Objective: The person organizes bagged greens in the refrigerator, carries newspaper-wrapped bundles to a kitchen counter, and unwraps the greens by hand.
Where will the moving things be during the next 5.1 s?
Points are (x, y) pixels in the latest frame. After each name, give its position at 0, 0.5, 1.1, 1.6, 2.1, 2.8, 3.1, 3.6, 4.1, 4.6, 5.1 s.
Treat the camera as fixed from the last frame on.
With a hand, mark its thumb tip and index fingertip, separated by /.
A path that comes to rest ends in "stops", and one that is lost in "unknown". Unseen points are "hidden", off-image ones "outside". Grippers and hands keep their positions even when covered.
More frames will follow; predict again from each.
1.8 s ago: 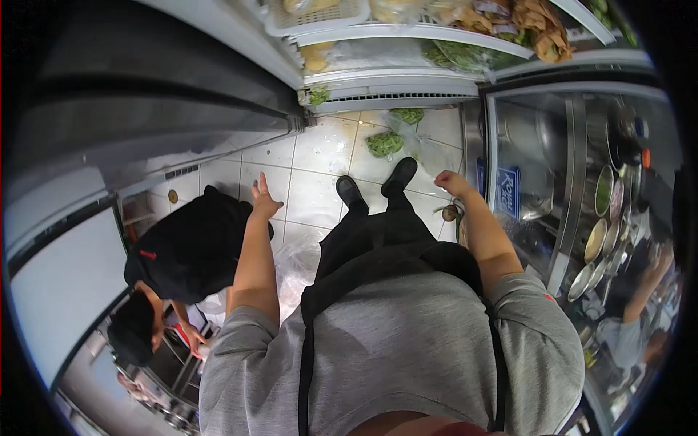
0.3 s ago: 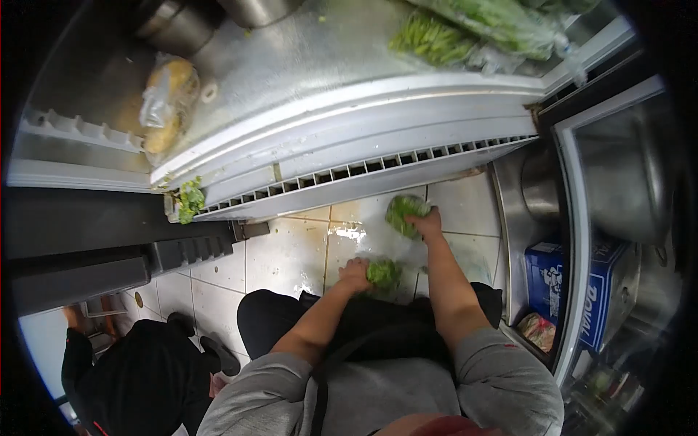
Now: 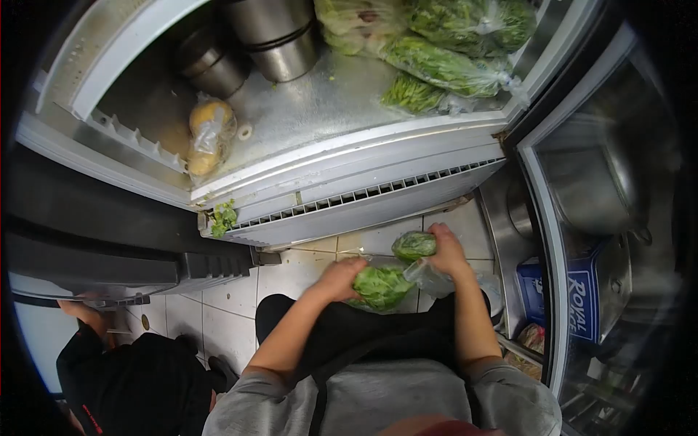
small knotted bag of greens: (382, 287) (249, 135) (256, 119) (200, 181) (206, 135) (342, 97) (351, 78) stops
bag of bright green leaves: (414, 246) (354, 112) (260, 159) (260, 159) (333, 129) (508, 234) (505, 251) (511, 237) (508, 230) (521, 209) (236, 203)
bag of dark leafy herbs: (471, 22) (471, 22) (465, 11) (245, 71) (238, 129) stops
large bag of green leaves: (445, 65) (445, 65) (445, 65) (445, 65) (445, 65) (445, 65) (481, 62) (444, 26) (387, 28) (271, 70) (255, 88)
left hand: (360, 297)/(368, 264) (225, 141)/(221, 139) (258, 133)/(229, 122) (185, 211)/(182, 200) (184, 173)/(176, 164) (315, 83)/(311, 51) (455, 79)/(477, 41) outside outside (206, 56)/(223, 59) (245, 142)/(245, 125)
right hand: (422, 259)/(430, 234) (365, 146)/(370, 110) (486, 55)/(494, 20) (304, 110)/(297, 67) (368, 148)/(358, 108) (490, 251)/(520, 222) (485, 261)/(510, 234) (493, 254)/(516, 231) (496, 242)/(519, 218) (509, 221)/(531, 201) (330, 182)/(325, 137)

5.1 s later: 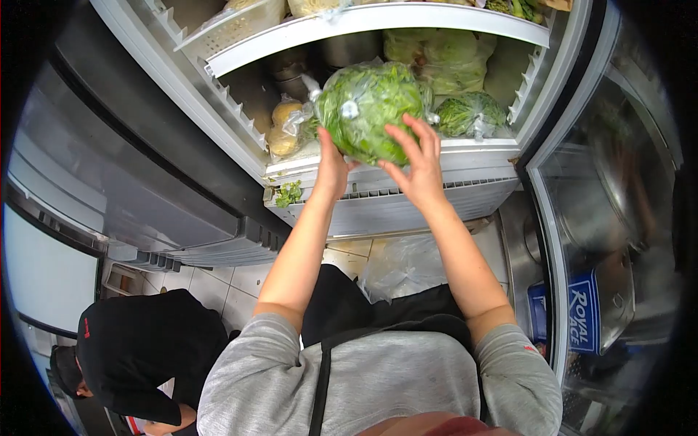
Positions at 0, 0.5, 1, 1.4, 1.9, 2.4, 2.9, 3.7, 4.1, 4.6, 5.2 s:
small knotted bag of greens: (410, 100) (410, 100) (410, 100) (410, 100) (410, 100) (410, 100) (410, 100) (458, 102) (469, 119) stops
bag of bright green leaves: (382, 118) (401, 153) (400, 175) (401, 181) (400, 180) (399, 183) (409, 170) (397, 172) (388, 178) (398, 167) (480, 70)
large bag of green leaves: (340, 98) (348, 103) (354, 106) (355, 105) (355, 102) (353, 102) (363, 92) (351, 99) (366, 88) (461, 88) (468, 108)
bag of thin green stalks: (470, 114) (463, 113) (506, 132) (503, 141) (471, 128) (445, 123) (275, 109) (283, 99) stops
left hand: (334, 130)/(328, 123) (370, 141)/(323, 129) (378, 151)/(328, 128) (375, 151)/(329, 126) (373, 148)/(329, 124) (374, 149)/(326, 126) (369, 146)/(348, 128) (368, 145)/(327, 125) (364, 145)/(321, 119) (363, 137)/(368, 128) (432, 40)/(423, 28)
right hand: (389, 163)/(393, 130) (474, 129)/(478, 104) (499, 149)/(502, 141) (498, 157)/(494, 150) (490, 152)/(490, 132) (478, 140)/(481, 121) (298, 107)/(284, 90) (462, 105)/(492, 103) (376, 122)/(404, 81) (489, 109)/(468, 83) (473, 117)/(481, 90)

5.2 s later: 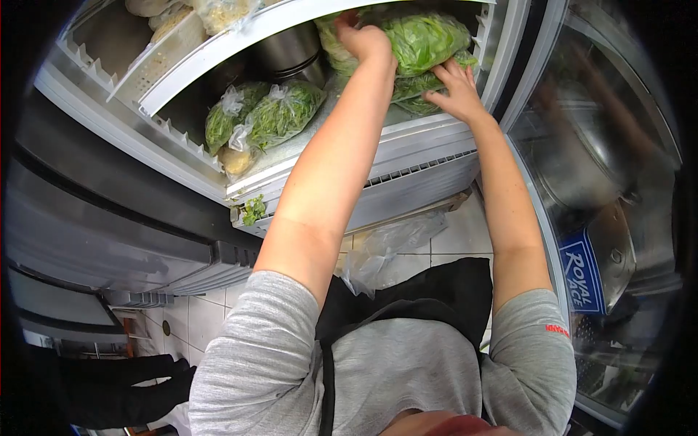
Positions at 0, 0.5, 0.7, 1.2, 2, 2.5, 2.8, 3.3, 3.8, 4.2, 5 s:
bag of bright green leaves: (423, 41) (418, 43) (418, 42) (424, 72) (404, 59) (389, 50) stops
bag of dark leafy herbs: (284, 112) (291, 106) (296, 102) (430, 31) (413, 32) (406, 24) (413, 52) hidden hidden hidden hidden
bag of thin green stalks: (231, 113) (231, 113) (231, 113) (231, 113) (231, 113) (272, 113) (341, 59) (410, 31) (435, 22) (418, 25) (422, 34)
left hand: (364, 22)/(353, 10) (300, 138)/(295, 92) (293, 129)/(291, 96) (411, 53)/(437, 45) (420, 42)/(430, 22) (271, 137)/(256, 104) (319, 89)/(289, 49) (364, 31)/(345, 7) (374, 10)/outside (394, 12)/(363, 2) (407, 7)/outside
right hand: (425, 93)/(429, 63) (420, 58)/(443, 71) (421, 53)/(461, 48) (433, 65)/(456, 42) (420, 33)/(430, 6) (432, 39)/(422, 2) (417, 48)/(419, 16) (438, 57)/(439, 36) (433, 57)/(444, 26) (418, 32)/(448, 2) (432, 10)/outside

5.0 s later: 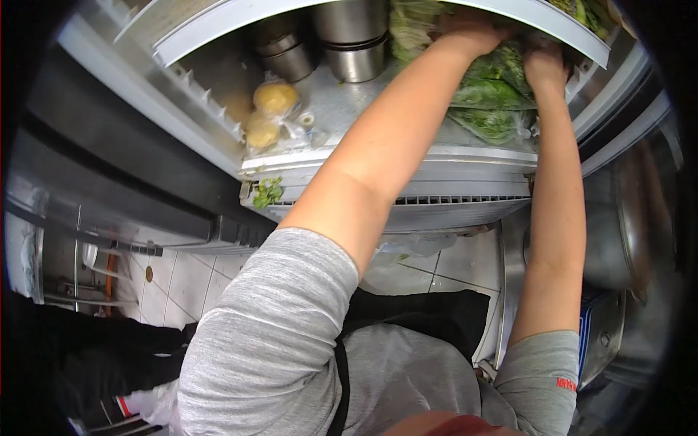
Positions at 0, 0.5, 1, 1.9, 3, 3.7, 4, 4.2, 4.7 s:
bag of dark leafy herbs: hidden (532, 80) (532, 80) (532, 80) (523, 61) (534, 76) hidden hidden hidden
bag of yellow produce: (272, 113) (272, 113) (284, 115) (429, 111) (436, 111) stops
loose green leaf scraps: (267, 192) (267, 192) (267, 192) (267, 192) (267, 192) (267, 192) (271, 187) (264, 187) (237, 209)
empty clear plastic bag: (409, 249) (409, 249) (409, 249) (409, 249) (409, 249) (409, 249) (409, 249) (409, 249) (366, 257)
left hand: (512, 26)/outside (305, 136)/(269, 109) (275, 126)/(277, 100) (420, 79)/(399, 56) (498, 93)/(462, 26) (283, 199)/(256, 187) (290, 188)/(258, 181) (275, 186)/(258, 183) (243, 202)/(242, 200)
right hand: (528, 37)/(544, 30) (539, 75)/(567, 61) (418, 147)/(425, 131) (415, 150)/(426, 140) (528, 75)/(557, 61) (470, 195)/(493, 186) (483, 232)/(494, 238) (426, 236)/(453, 241) (390, 259)/(393, 249)

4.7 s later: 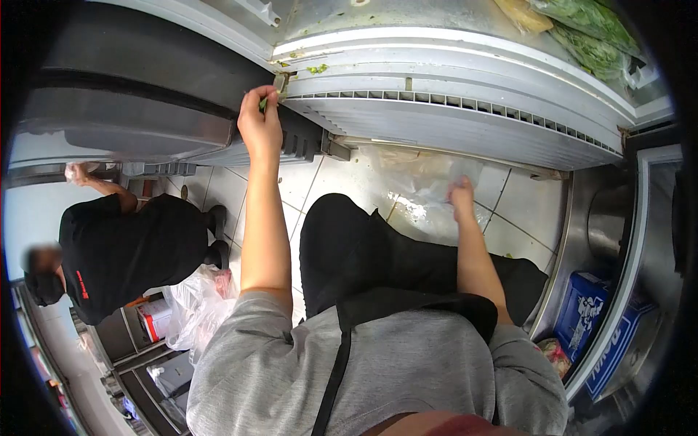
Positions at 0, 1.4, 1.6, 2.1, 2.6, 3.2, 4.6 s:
loose green leaf scraps: (264, 104) (197, 204) (193, 231) (187, 254) (192, 263) (199, 269) (214, 285)
empty clear plastic bag: (425, 178) (195, 100) (265, 55) (178, 97) (199, 93) (234, 71) (429, 100)
left hand: (273, 95)/(271, 93) (198, 193)/(203, 180) (193, 221)/(197, 210) (188, 240)/(192, 229) (192, 254)/(196, 244) (201, 258)/(204, 248) (214, 278)/(219, 270)
right hand: (451, 186)/(454, 175) (285, 56)/(288, 46) outside (295, 49)/(293, 45) (296, 48)/(294, 40) (350, 6)/outside (510, 126)/(491, 111)

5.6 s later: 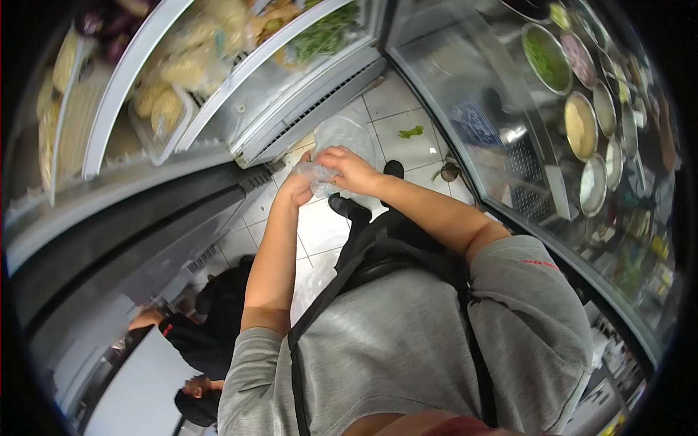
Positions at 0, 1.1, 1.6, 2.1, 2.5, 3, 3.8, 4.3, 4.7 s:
empty clear plastic bag: (333, 158) (458, 218) (462, 264) (487, 339) (471, 363) (447, 344) (421, 339) (420, 369) (434, 390)
left hand: (323, 162)/(324, 149) (398, 141)/(402, 139) (477, 269)/(475, 270) (475, 335)/(485, 329) (457, 354)/(463, 361) (457, 349)/(461, 336) (406, 348)/(415, 345) (422, 374)/(432, 385) (434, 381)/(430, 377)
right hand: (330, 182)/(317, 166) (510, 220)/(524, 216) (457, 310)/(468, 306) (460, 361)/(466, 349) (462, 369)/(466, 352) (450, 352)/(461, 345) (408, 344)/(423, 350) (408, 364)/(414, 365) (437, 398)/(451, 401)

